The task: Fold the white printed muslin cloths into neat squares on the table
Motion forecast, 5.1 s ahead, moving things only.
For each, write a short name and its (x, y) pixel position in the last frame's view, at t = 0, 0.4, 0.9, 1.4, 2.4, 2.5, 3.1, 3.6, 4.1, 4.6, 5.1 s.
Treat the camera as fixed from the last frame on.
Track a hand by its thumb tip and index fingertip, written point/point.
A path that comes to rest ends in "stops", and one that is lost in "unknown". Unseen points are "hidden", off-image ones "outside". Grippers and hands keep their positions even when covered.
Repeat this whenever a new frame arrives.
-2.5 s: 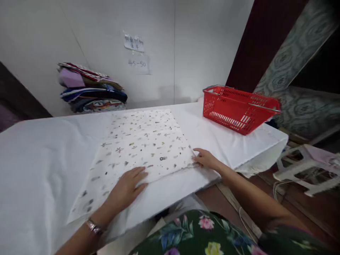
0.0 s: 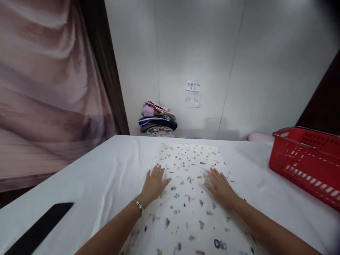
left hand: (169, 179)/(164, 170) (169, 172)/(163, 164) (172, 160)/(167, 155) (174, 153)/(169, 148) (173, 152)/(168, 149) (173, 151)/(168, 149) (163, 175)/(159, 167) (150, 211)/(146, 196) (146, 205)/(141, 191) (133, 231)/(127, 213) unknown
right hand: (207, 185)/(208, 172) (205, 170)/(210, 163) (203, 155)/(208, 151) (194, 148)/(198, 144) (195, 146)/(195, 143) (196, 150)/(197, 145) (225, 193)/(225, 183) (256, 246)/(249, 224) (256, 237)/(250, 215) outside/(262, 231) (242, 192)/(245, 183)

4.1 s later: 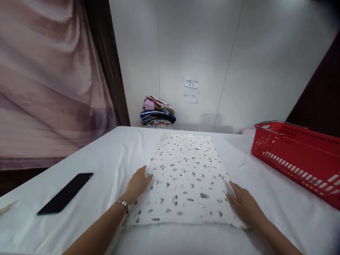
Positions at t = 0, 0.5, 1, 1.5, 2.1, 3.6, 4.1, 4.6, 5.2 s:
white printed muslin cloth: (186, 171) (186, 171) (186, 171) (186, 171) (184, 172) (186, 152) (182, 168) (182, 168) (183, 157)
left hand: (150, 175)/(145, 166) (141, 190)/(135, 181) unknown
right hand: (230, 194)/(229, 183) (239, 207)/(236, 193) (224, 167)/(228, 163) (217, 155)/(220, 147) (217, 154)/(214, 149) (246, 117)/(252, 108) (210, 147)/(214, 143) (209, 153)/(213, 145) (207, 145)/(213, 140)

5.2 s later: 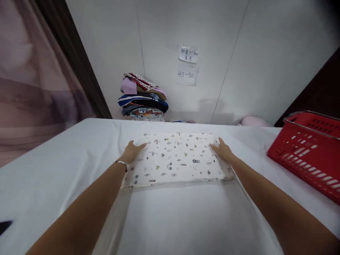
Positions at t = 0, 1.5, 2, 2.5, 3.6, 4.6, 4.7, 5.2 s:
white printed muslin cloth: (178, 157) (181, 176) (178, 174) (178, 172) (178, 148) (181, 171) (182, 171) (182, 174)
left hand: (147, 145)/(134, 141) (124, 218)/(143, 197) (133, 211)/(141, 196) (134, 203)/(141, 193) (143, 94)/(140, 99) (128, 199)/(136, 191) (127, 202)/(135, 193) (126, 211)/(135, 201)
right hand: (211, 147)/(219, 138) (245, 206)/(231, 197) (246, 198)/(233, 193) (244, 189)/(232, 188) (233, 104)/(226, 102) (245, 199)/(232, 191) stops

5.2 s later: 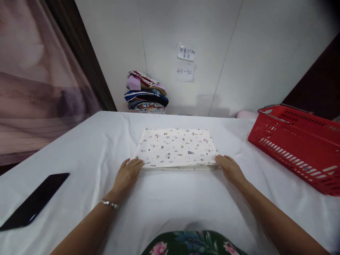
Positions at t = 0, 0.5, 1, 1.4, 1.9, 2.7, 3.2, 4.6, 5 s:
left hand: (140, 168)/(145, 164) (156, 167)/(162, 162) (174, 166)/(179, 166) (173, 167)/(179, 165) (172, 167)/(179, 166) (171, 167)/(179, 165) (171, 167)/(178, 164) (174, 171)/(177, 170) (150, 168)/(155, 166)
right hand: (222, 165)/(213, 161) (219, 167)/(213, 162) (220, 165)/(213, 160) (221, 159)/(218, 154) (210, 149)/(213, 151) (210, 137)/(211, 141) (208, 131)/(208, 135) (192, 151)/(192, 145) (182, 171)/(179, 161)

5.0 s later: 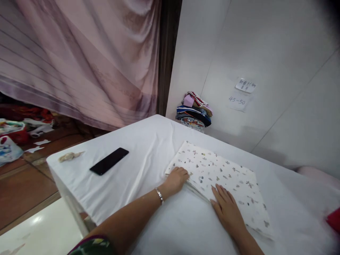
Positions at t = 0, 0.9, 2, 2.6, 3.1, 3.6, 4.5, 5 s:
white printed muslin cloth: (219, 178) (219, 178) (219, 178) (219, 178) (219, 178) (219, 178) (226, 177) (230, 178)
left hand: (185, 179)/(188, 180) (166, 169)/(175, 163) (186, 145)/(180, 145) (202, 153)/(200, 147) (197, 170)/(198, 164) (189, 173)/(190, 168) (268, 222)/(263, 222) (271, 221)/(268, 222)
right hand: (213, 201)/(212, 188) (210, 203)/(207, 189) (211, 204)/(207, 188) (211, 205)/(207, 188) (212, 201)/(209, 186) (263, 229)/(256, 216) (275, 225)/(273, 229) (279, 222)/(276, 225)

